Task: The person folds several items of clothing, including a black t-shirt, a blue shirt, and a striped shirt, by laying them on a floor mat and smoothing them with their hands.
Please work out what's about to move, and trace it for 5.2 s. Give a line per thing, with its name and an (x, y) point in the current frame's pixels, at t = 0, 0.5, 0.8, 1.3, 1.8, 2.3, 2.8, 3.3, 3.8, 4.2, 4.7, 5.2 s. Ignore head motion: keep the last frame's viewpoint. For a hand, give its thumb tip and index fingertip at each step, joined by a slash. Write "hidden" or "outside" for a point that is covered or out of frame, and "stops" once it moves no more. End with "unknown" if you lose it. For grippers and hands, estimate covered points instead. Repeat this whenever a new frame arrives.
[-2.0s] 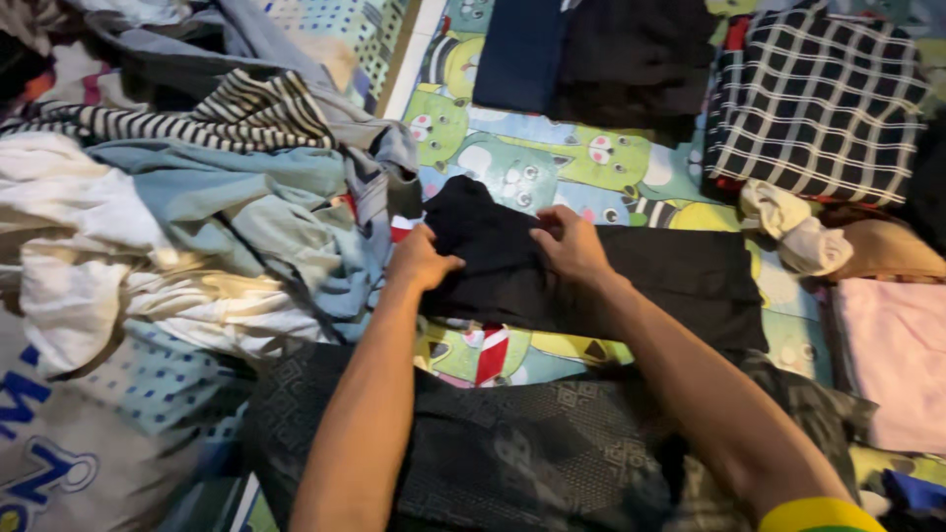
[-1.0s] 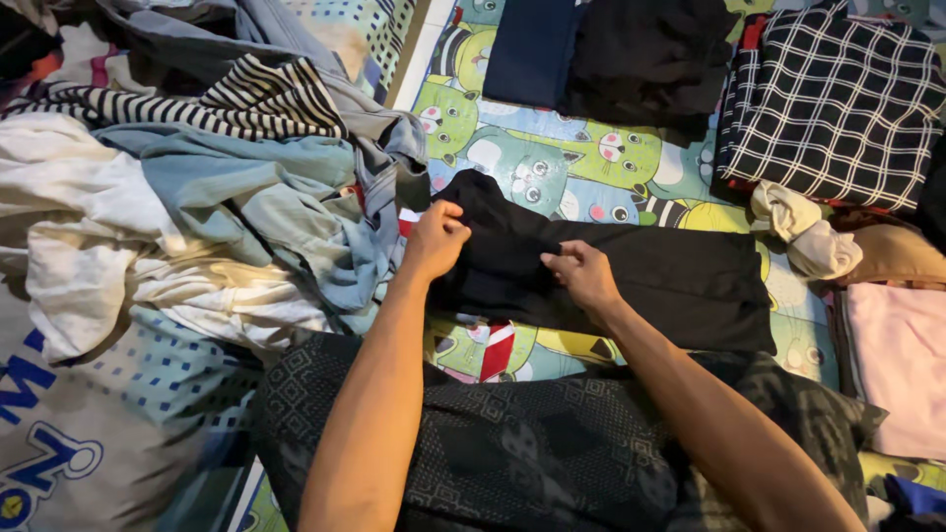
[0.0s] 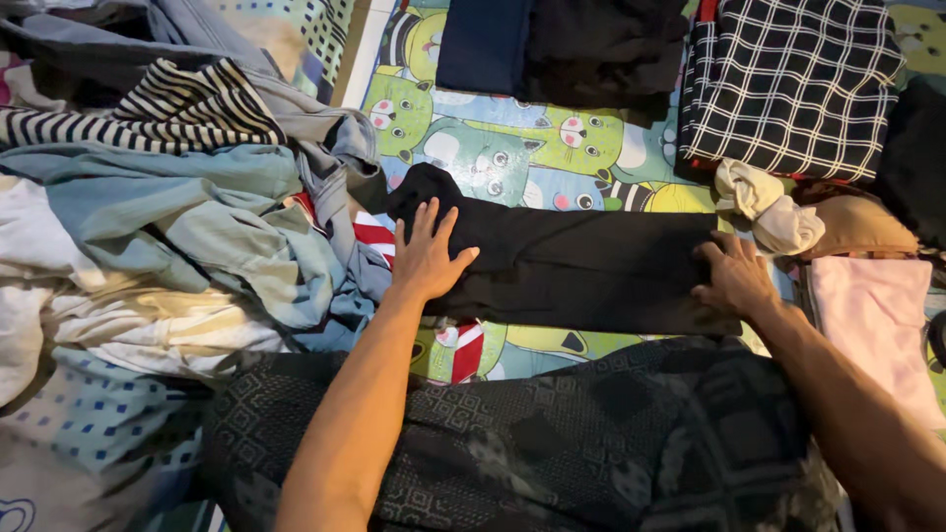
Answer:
black t-shirt with white VARIO logo: (573, 270) (595, 277) (594, 278) (585, 281) (594, 312) (440, 294) (406, 298) (461, 277) (495, 350) hidden hidden hidden
left hand: (475, 252)/(452, 206) (471, 260)/(456, 210) (468, 256)/(456, 210) (519, 269)/(508, 230) (452, 197)/(464, 197) (425, 215)/(435, 227) (434, 240)/(407, 209) (506, 304)/(462, 217) (547, 246)/(518, 247) (497, 214)/(524, 209) (763, 255)/(854, 269) (879, 310)/(871, 317)
right hand: (698, 289)/(700, 251) (720, 275)/(731, 275) (723, 254)/(736, 260) (700, 273)/(724, 274) (681, 240)/(688, 217) (448, 236)/(471, 201) (504, 247)/(522, 213) (515, 268)/(556, 221) (546, 262)/(548, 245) (562, 284)/(577, 304) outside/(849, 313) outside

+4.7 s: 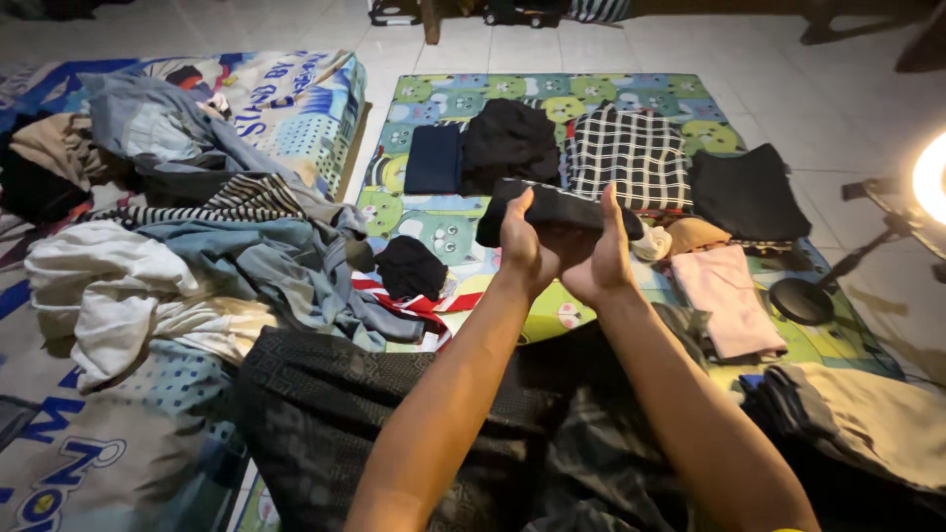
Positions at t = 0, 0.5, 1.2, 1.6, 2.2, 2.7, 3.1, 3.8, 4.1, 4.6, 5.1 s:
black t-shirt with white VARIO logo: (562, 211) (668, 238) (743, 148) (733, 176) (734, 198) (737, 179) (735, 183) (720, 186) stops
light blue shirt: (244, 266) (244, 266) (244, 266) (244, 266) (244, 266) (244, 266) (244, 266) (244, 266) (225, 253) (257, 253) (283, 246)
left hand: (531, 189)/(572, 190) (619, 227)/(627, 238) (659, 187)/(647, 187) (653, 244)/(646, 221) (628, 280)/(633, 245) (628, 287)/(627, 251) (630, 294)/(638, 247) (458, 289)/(447, 274) (316, 239)/(303, 215) (243, 260)/(198, 241) (239, 262)/(177, 226)
right hand: (614, 190)/(553, 193) (708, 224)/(675, 214) (763, 152)/(763, 152) (752, 204)/(747, 200) (759, 234)/(811, 233) (685, 209)/(710, 187) (683, 216)/(706, 198) (511, 248)/(510, 243) (423, 252)/(421, 247) (265, 237)/(256, 195) (318, 230)/(316, 231)

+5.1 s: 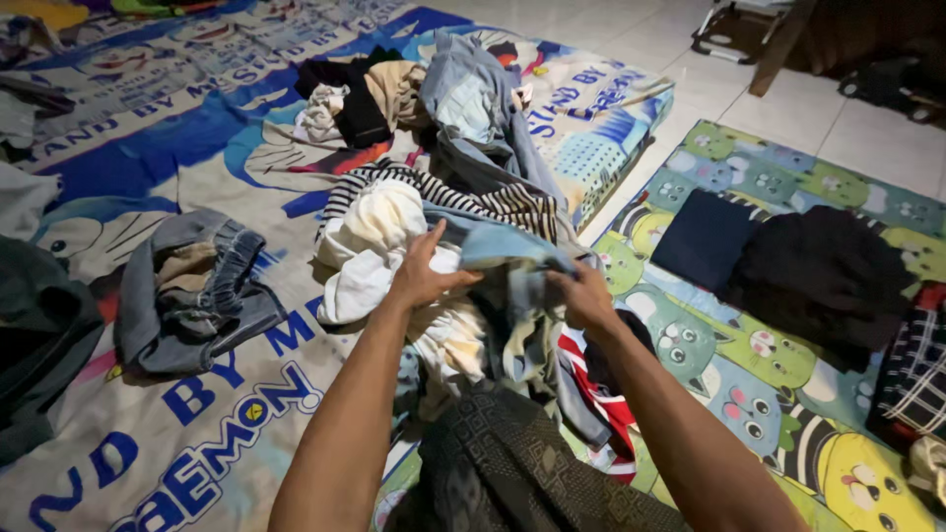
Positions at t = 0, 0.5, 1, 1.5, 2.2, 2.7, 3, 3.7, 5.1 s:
light blue shirt: (506, 263) (648, 285) (824, 297) (846, 317) (749, 384) (730, 406) (774, 417) (751, 415) (733, 324)
left hand: (473, 280)/(441, 220) (614, 319)/(592, 276) (684, 297)/(694, 295) (752, 224)/(771, 229) (663, 406)/(659, 356) (614, 291)/(608, 296) (679, 368)/(677, 348) (667, 368)/(646, 375) (665, 274)/(676, 280)
right hand: (553, 277)/(549, 275) (750, 249)/(720, 232) outside outside outside/(936, 343) outside (814, 428)/(816, 421) (705, 442)/(699, 441) (810, 445)/(826, 437)

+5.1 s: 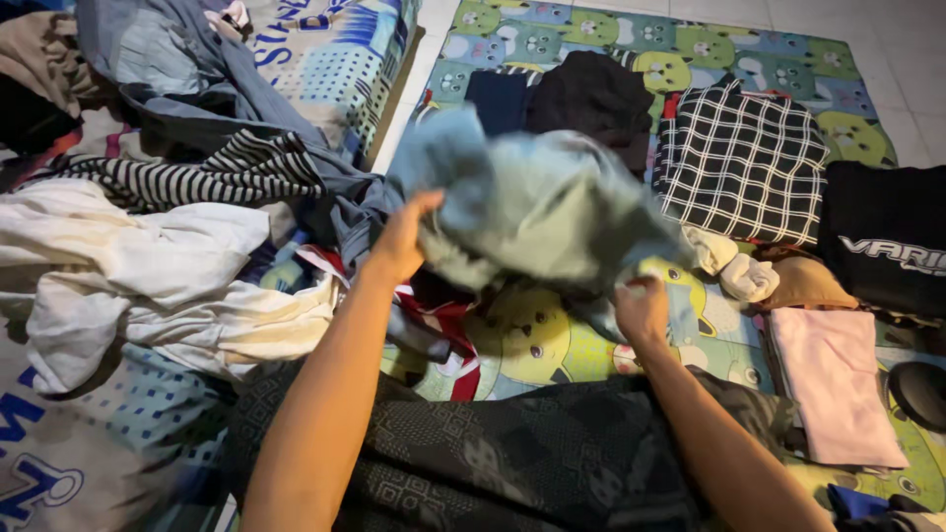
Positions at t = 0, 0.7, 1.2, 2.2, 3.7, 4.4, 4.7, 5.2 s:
light blue shirt: (540, 207) (516, 255) (529, 257) (520, 259) (513, 265) (523, 267) (488, 238) (516, 216)
left hand: (437, 191)/(454, 192) (411, 254)/(414, 251) (466, 276)/(468, 250) (495, 342)/(501, 315) (393, 250)/(394, 259) (458, 310)/(441, 311) (422, 248)/(411, 238) (409, 259)/(411, 267)
right hand: (624, 288)/(633, 276) (603, 294)/(612, 291) (636, 289)/(647, 294) (607, 297)/(619, 303) (622, 291)/(628, 291) (576, 317)/(607, 273) (528, 252)/(543, 246) (657, 218)/(649, 205)

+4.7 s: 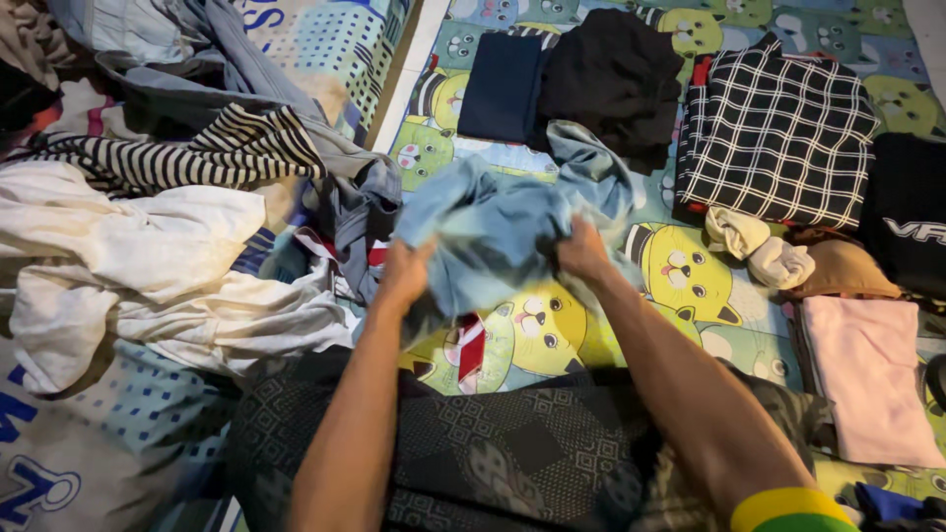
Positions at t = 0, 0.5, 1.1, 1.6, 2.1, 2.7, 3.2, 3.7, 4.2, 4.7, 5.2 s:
light blue shirt: (503, 229) (535, 208) (532, 242) (524, 229) (522, 237) (533, 231) (547, 225) (568, 243) (560, 95) (580, 124) (577, 224)
left hand: (433, 241)/(420, 229) (420, 254)/(421, 262) (476, 327)/(455, 307) (414, 248)/(401, 251) (435, 269)/(404, 265) (403, 246)/(404, 259) (361, 225)/(368, 226) (367, 228)/(372, 229) outside (326, 136)/(341, 150) (390, 296)/(379, 303)
right hand: (545, 244)/(560, 237) (689, 211)/(680, 196) (647, 303)/(666, 287) (673, 269)/(671, 271) (642, 281)/(652, 268) (677, 251)/(672, 267) (790, 246)/(792, 254) (827, 266)/(818, 247) outside (919, 181)/(880, 177) (773, 323)/(754, 323)

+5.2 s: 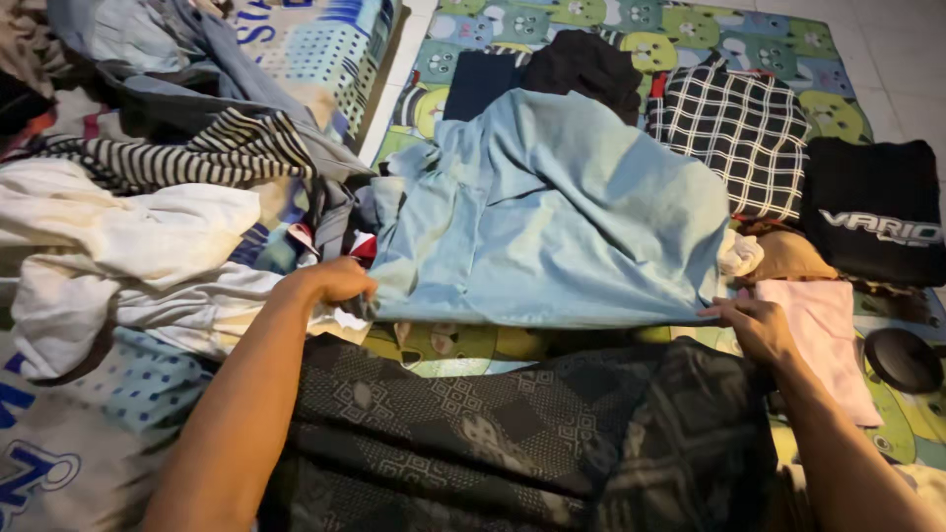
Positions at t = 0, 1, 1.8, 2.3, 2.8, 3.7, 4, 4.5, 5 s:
light blue shirt: (547, 222) (532, 219) (536, 233) (539, 247) (536, 246) (512, 242) (532, 243) (532, 245) (538, 248)
left hand: (373, 293)/(362, 300) (380, 223)/(374, 232) (381, 279)/(378, 261) (380, 302)/(368, 288) (388, 303)/(374, 292) (391, 305)/(372, 298) (389, 308)/(368, 301) (389, 316)/(365, 310) (390, 317)/(369, 296)
right hand: (727, 309)/(711, 311) (692, 241)/(722, 227) (666, 315)/(669, 301) (692, 315)/(702, 308) (520, 221)/(523, 218) (640, 106)/(625, 125) (636, 237)/(637, 234) (664, 295)/(655, 290) (650, 307)/(676, 323)

